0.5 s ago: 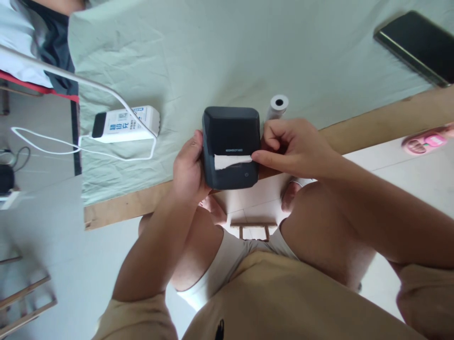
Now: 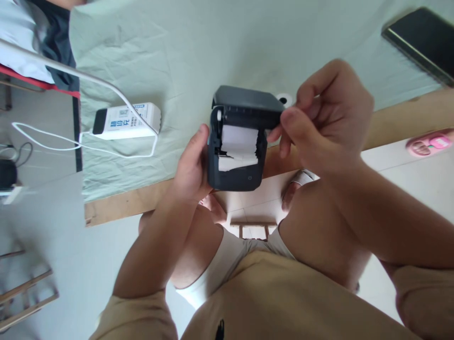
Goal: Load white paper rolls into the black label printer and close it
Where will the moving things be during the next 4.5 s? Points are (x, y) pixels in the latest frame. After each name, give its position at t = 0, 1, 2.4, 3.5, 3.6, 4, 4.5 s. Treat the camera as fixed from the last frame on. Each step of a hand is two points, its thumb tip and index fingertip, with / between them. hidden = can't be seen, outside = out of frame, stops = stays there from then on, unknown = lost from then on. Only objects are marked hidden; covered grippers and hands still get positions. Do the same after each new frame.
black label printer: (238, 144) (238, 136) (238, 135) (241, 140) (241, 140) (239, 135) (238, 134)
white paper roll with wide black core: (239, 144) (370, 39) (325, 82) stops
white paper roll with narrow core: (284, 101) (284, 101) (280, 108) (248, 123) (247, 123) (236, 139) (239, 146)
left hand: (204, 119)/(234, 127) (208, 122)/(236, 132) (213, 124)/(232, 130) (237, 140)/(235, 136) (237, 142)/(235, 136) (226, 132)/(232, 138) (241, 157)/(226, 121)
right hand: (277, 111)/(298, 118) (352, 22)/(330, 31) (276, 118)/(263, 98) (253, 134)/(252, 128) (251, 132)/(250, 126) (253, 136)/(256, 151) (279, 121)/(286, 65)

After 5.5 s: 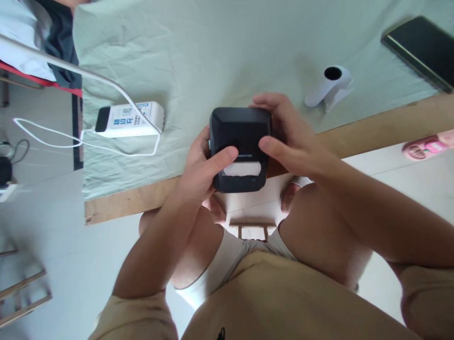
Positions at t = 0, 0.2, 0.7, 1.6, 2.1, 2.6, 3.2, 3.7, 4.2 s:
black label printer: (240, 149) (240, 147) (244, 144) (247, 141) (245, 142) (242, 139) (236, 121) (238, 120) (243, 110)
left hand: (238, 147)/(233, 128) (238, 142)/(235, 133) (243, 137)/(241, 127) (239, 135)/(252, 132) (240, 137)/(239, 127) (239, 135)/(239, 120) (216, 101)/(231, 106) (216, 101)/(230, 100) (228, 103)/(237, 103)
right hand: (258, 144)/(250, 105) (250, 154)/(244, 110) (259, 135)/(249, 106) (261, 129)/(251, 107) (258, 134)/(251, 114) (255, 130)/(245, 109) (250, 108)/(239, 95) (249, 134)/(258, 89) (244, 106)/(249, 108)

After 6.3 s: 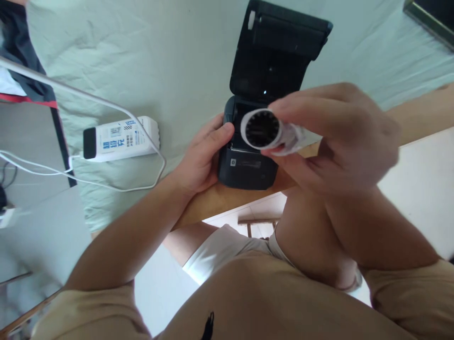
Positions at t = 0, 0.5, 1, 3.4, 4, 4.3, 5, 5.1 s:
white paper roll with wide black core: (271, 131) (255, 135) (252, 131) (255, 128) (252, 131) (248, 139) (254, 139) (254, 140)
left hand: (235, 118)/(246, 126) (236, 119)/(247, 126) (243, 142)/(241, 103) (253, 154)/(240, 103) (252, 154)/(242, 104) (228, 126)/(243, 106) (227, 119)/(246, 108) (225, 117)/(247, 108)
right hand: (258, 138)/(251, 113) (261, 132)/(259, 143) (252, 154)/(252, 152) (269, 135)/(264, 111) (270, 128)/(265, 112) (257, 153)/(259, 145) (268, 149)/(266, 148) (266, 149)/(265, 147)

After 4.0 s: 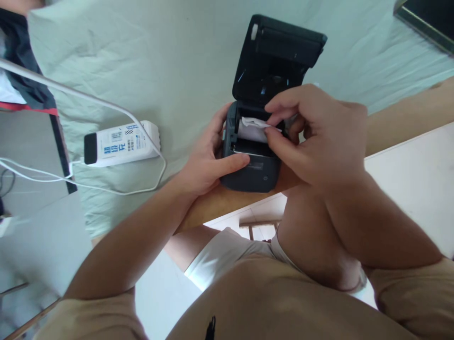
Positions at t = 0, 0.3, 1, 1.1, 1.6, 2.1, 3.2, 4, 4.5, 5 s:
black label printer: (257, 127) (257, 126) (257, 126) (257, 126) (256, 126) (256, 128) (256, 128) (256, 127) (258, 136) (252, 145)
white paper roll with wide black core: (254, 131) (251, 139) (256, 139) (256, 140) (255, 143) (254, 141) (254, 134) (253, 143) (255, 147) hidden
left hand: (254, 154)/(242, 106) (230, 127)/(244, 108) (229, 120)/(246, 110) (227, 118)/(247, 110) (245, 136)/(240, 109) (246, 137)/(240, 109) (245, 137)/(242, 107) (250, 154)/(240, 108) (257, 166)/(240, 108) (251, 135)/(246, 121)
right hand: (270, 128)/(265, 112) (259, 154)/(261, 145) (270, 149)/(269, 147) (268, 149)/(267, 147) (271, 149)/(273, 152) (267, 154)/(270, 153) (281, 142)/(261, 154) (261, 175)/(266, 171) (318, 125)/(318, 95) (261, 144)/(299, 159)

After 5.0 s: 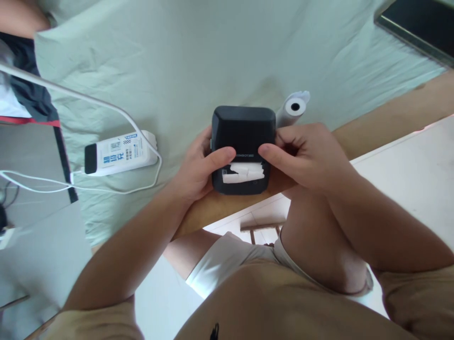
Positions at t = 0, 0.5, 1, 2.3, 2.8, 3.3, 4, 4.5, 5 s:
black label printer: (243, 150) (239, 143) (246, 140) (244, 126) stops
white paper roll with wide black core: hidden hidden hidden (390, 100) (346, 77) (343, 75) stops
white paper roll with narrow core: (292, 110) (292, 110) (292, 110) (292, 110) (292, 110) (289, 110) (289, 118) (302, 125) (268, 122)
left hand: (239, 141)/(236, 128) (210, 117)/(233, 124) (215, 121)/(232, 132) (216, 124)/(242, 128) (218, 126)/(244, 123) (218, 129)/(238, 130) (215, 119)/(243, 130) (211, 118)/(242, 131) (222, 131)/(234, 133)
right hand: (251, 149)/(289, 162) (258, 139)/(284, 158) (274, 140)/(303, 133) (341, 120)/(360, 115) (331, 99)/(345, 57) (277, 124)/(289, 103) (281, 132)/(284, 112) (292, 136)/(278, 111) (256, 135)/(250, 123)

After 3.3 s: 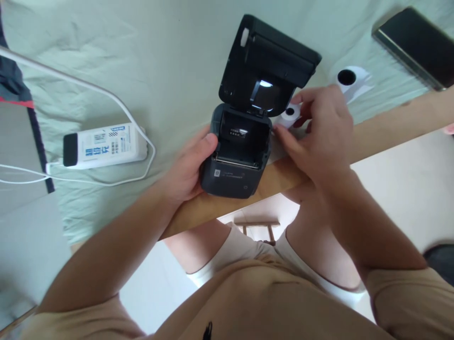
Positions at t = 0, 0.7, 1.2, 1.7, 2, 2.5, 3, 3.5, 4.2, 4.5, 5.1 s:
black label printer: (241, 134) (241, 133) (242, 131) (240, 131) (239, 131) (235, 130) (237, 149) (236, 151) (239, 152) stops
white paper roll with narrow core: (287, 117) (286, 125) (298, 133) (266, 132) (246, 141) (232, 152) hidden hidden hidden hidden hidden
left hand: (215, 131)/(235, 133) (211, 121)/(240, 133) (208, 119)/(239, 134) (218, 133)/(231, 135) (222, 133)/(233, 135) (233, 165)/(226, 126) (234, 170)/(226, 124) (227, 145)/(231, 124) (233, 144)/(234, 131) (238, 147)/(238, 135) (232, 138)/(236, 127)
right hand: (273, 129)/(287, 109) (277, 137)/(281, 118) (287, 142)/(275, 117) (252, 140)/(247, 129) (256, 137)/(238, 135) (234, 176)/(243, 179) (307, 124)/(307, 82) (243, 153)/(244, 114) (243, 163)/(248, 116) (245, 165)/(250, 113) (248, 156)/(244, 118)

